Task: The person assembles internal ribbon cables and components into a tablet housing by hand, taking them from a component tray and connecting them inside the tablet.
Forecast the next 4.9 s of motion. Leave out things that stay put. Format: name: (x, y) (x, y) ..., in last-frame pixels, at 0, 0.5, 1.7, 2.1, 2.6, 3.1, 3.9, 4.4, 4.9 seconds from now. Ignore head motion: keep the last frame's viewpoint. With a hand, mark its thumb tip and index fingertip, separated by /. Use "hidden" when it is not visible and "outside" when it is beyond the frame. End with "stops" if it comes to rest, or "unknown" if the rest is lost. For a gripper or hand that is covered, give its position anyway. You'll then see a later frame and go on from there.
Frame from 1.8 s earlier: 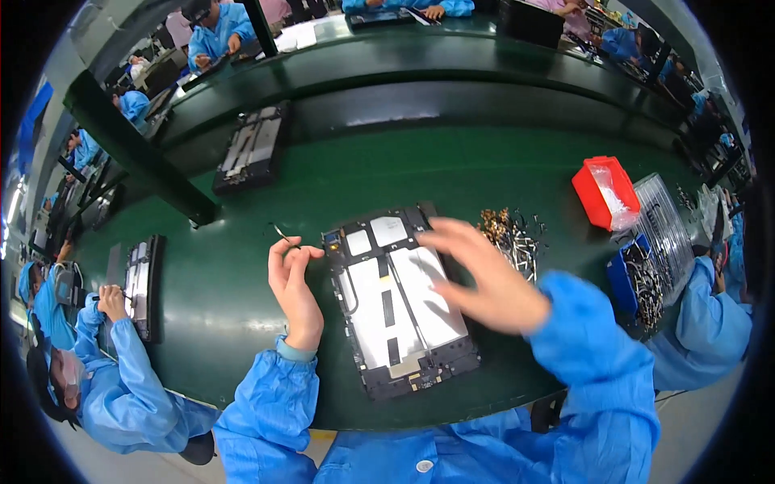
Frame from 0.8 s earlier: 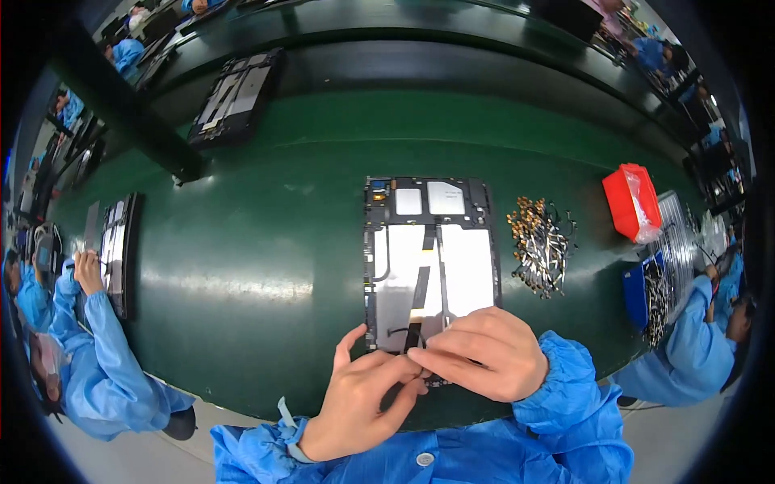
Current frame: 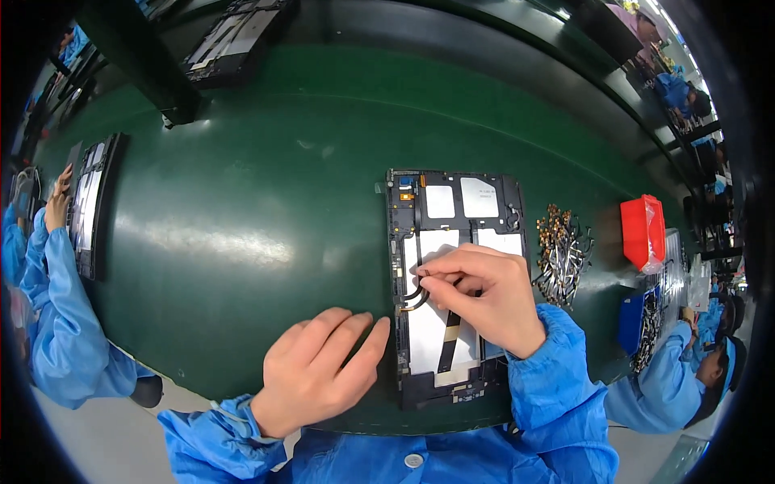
thin black ribbon cable: (418, 300) (417, 300) (420, 286) (420, 283) (418, 274) (418, 275) (415, 271) (419, 265) (417, 274)
left hand: (362, 348)/(380, 322) (367, 328)/(392, 313) (424, 350)/(412, 327) (425, 352)/(412, 323) (431, 357)/(409, 328) (430, 355)/(410, 327) (426, 357)/(410, 327) (430, 356)/(411, 329) (429, 362)/(408, 333)
right hand: (431, 282)/(424, 270) (427, 285)/(417, 270) (430, 280)/(422, 262) (432, 277)/(423, 261) (421, 258)/(424, 246) (422, 253)/(424, 246) (419, 252)/(429, 243) (439, 247)/(439, 219) (424, 252)/(425, 240)

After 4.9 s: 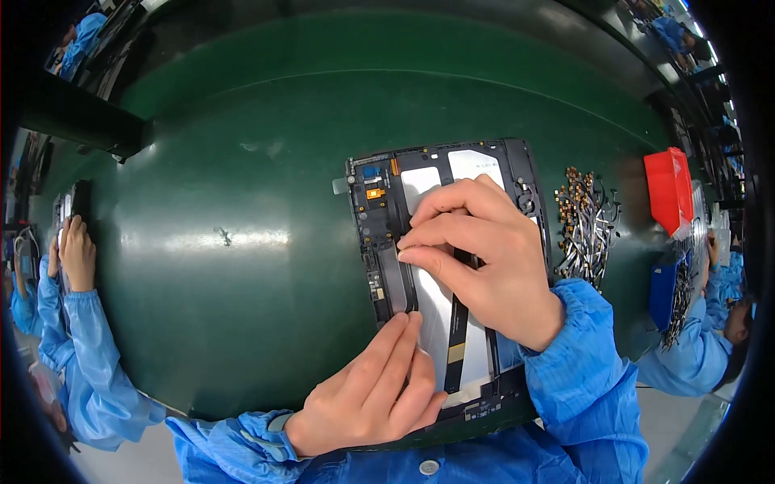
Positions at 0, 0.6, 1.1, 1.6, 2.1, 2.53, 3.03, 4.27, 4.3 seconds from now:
open tablet housing with silver panels: (451, 276) (451, 276) (471, 270) (446, 159) outside outside stops
blue bin of ribbon cables: (668, 296) (668, 296) (668, 296) (668, 296) (668, 296) (663, 300) (572, 327) (341, 216) (343, 219)
left hand: (435, 383)/(406, 353) (439, 384)/(409, 354) (422, 391)/(432, 359) (389, 289)/(429, 222) (357, 43)/outside (557, 237)/(582, 195) (472, 367)/(484, 227) (279, 255)/(294, 172) (279, 255)/(295, 171)
right hand: (413, 256)/(412, 243) (445, 333)/(420, 291) (540, 368)/(541, 334) (698, 297)/(698, 281) (670, 276)/(675, 246) (674, 293)/(675, 270) (620, 258)/(601, 189) (368, 241)/(354, 187) (366, 245)/(353, 188)

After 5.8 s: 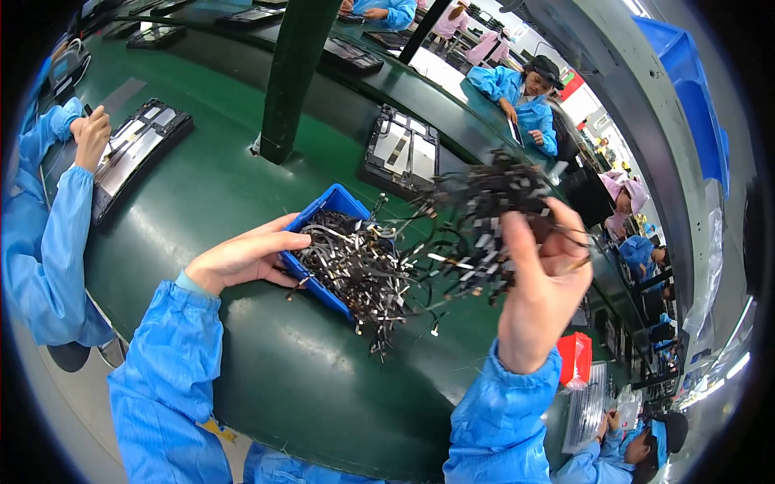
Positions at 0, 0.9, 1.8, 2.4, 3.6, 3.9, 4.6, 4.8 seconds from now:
blue bin of ribbon cables: hidden (321, 222) (354, 226) (359, 214) (379, 241) (381, 245) (384, 258) (397, 258)
bunch of black and silver ribbon cables: (496, 224) (404, 314) (393, 347) (401, 354) (407, 367) stops
right hand: (506, 224)/(540, 192) (451, 280)/(456, 266) (388, 336)/(398, 275) (426, 350)/(453, 293) (454, 364)/(436, 349) (455, 346)/(456, 296) (434, 286)/(436, 267) (515, 267)/(514, 235)

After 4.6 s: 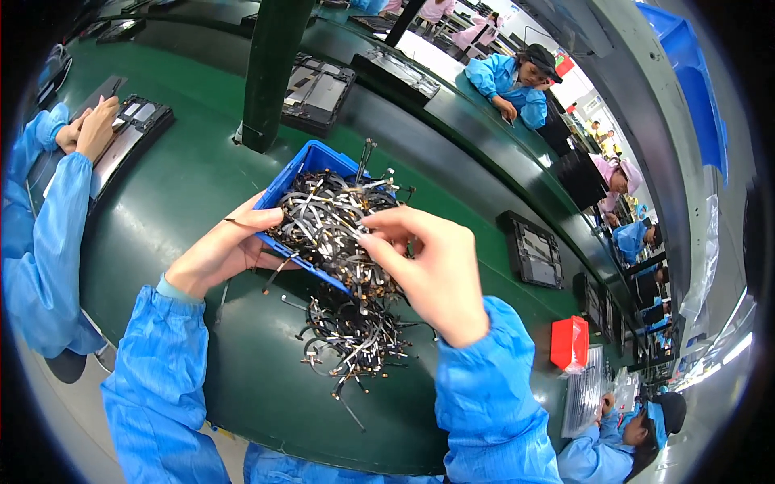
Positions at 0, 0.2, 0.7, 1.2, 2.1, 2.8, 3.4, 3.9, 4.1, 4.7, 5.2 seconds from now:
blue bin of ribbon cables: (333, 221) (346, 221) (331, 228) (323, 249) (515, 344) (554, 411) (579, 402) stops
bunch of black and silver ribbon cables: (354, 339) (354, 339) (354, 339) (354, 339) (354, 339) (332, 301) (342, 300) (364, 325) stops
pile of gold-tipped flex cables: (501, 346) (501, 346) (501, 346) (501, 346) (501, 346) (501, 346) (501, 346) (495, 347) (506, 366) (516, 374) (526, 381)
open tablet housing on black foam pad: (533, 250) (533, 250) (533, 250) (533, 250) (533, 250) (533, 250) (533, 250) (533, 250) (533, 250) (485, 226) (496, 295)
left hand: (277, 209)/(297, 192) (277, 205)/(303, 195) (269, 206)/(290, 203) (270, 225)/(295, 213) (397, 315)/(407, 281) (320, 352)/(347, 309) (320, 370)/(342, 329) (434, 252)/(441, 223) (403, 367)/(436, 336) (453, 239)/(431, 221) (473, 331)/(460, 331)
right hand: (369, 242)/(371, 222) (466, 222)/(463, 186) (425, 274)/(421, 247) (429, 229)/(410, 181) (551, 345)/(550, 334) (563, 419)/(561, 421) (595, 423)/(598, 418) (458, 350)/(467, 317) (487, 378)/(494, 350) (521, 244)/(527, 238) (551, 263)/(547, 240)

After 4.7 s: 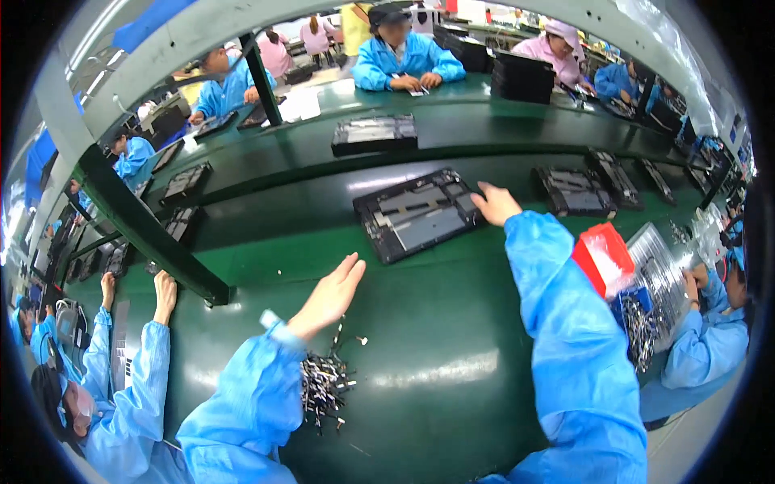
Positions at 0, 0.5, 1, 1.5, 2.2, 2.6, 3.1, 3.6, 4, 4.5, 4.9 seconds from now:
open tablet housing on black foam pad: (420, 214) (457, 276) (469, 352) (453, 360) stops
thin black ribbon cable: hidden hidden hidden hidden (496, 376) (478, 420) (476, 398) (483, 405) (477, 395) (481, 401) (453, 408)
left hand: (363, 267)/(354, 258) (376, 356)/(387, 353) (337, 433)/(326, 424) (395, 425)/(389, 418) (469, 423)/(480, 405) (470, 432)/(473, 420) (467, 435)/(483, 407) (457, 439)/(474, 414) (460, 438)/(472, 407) (465, 443)/(480, 412) (437, 449)/(450, 429)
right hand: (470, 199)/(477, 185) (491, 204)/(476, 182) (470, 285)/(449, 262) (440, 447)/(424, 426) (492, 390)/(492, 393) (483, 427)/(485, 413) (492, 419)/(490, 409) (581, 327)/(580, 324) (481, 427)/(479, 415) (595, 276)/(590, 273) (603, 236)/(600, 221)

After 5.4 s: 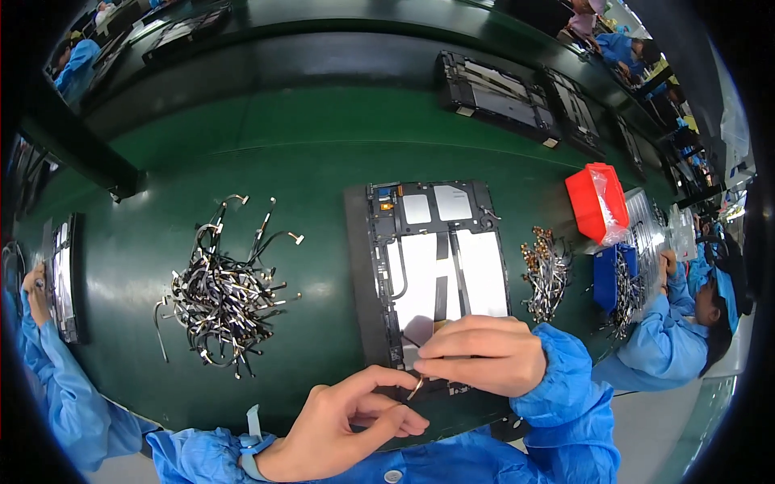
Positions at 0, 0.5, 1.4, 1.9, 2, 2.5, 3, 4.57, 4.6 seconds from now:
open tablet housing on black foam pad: (436, 284) (436, 284) (436, 284) (436, 284) (436, 284) (436, 284) (436, 284) (420, 245) (398, 234)
thin black ribbon cable: (420, 379) (405, 304) (399, 305) (406, 294) (406, 290) (404, 280) (404, 280) hidden hidden
left hand: (399, 412)/(409, 382) (369, 360)/(376, 331) (397, 362)/(402, 348) (415, 349)/(410, 338) (418, 347)/(406, 335) (415, 358)/(404, 330) (413, 359)/(405, 333) (336, 371)/(278, 274) (299, 370)/(240, 261)
right hand: (446, 378)/(420, 363) (415, 294)/(413, 288) (410, 298)/(411, 288) (416, 286)/(409, 271) (419, 284)/(409, 270) (409, 263)/(409, 254) (406, 261)/(408, 252) (488, 270)/(492, 206) (481, 248)/(478, 186)

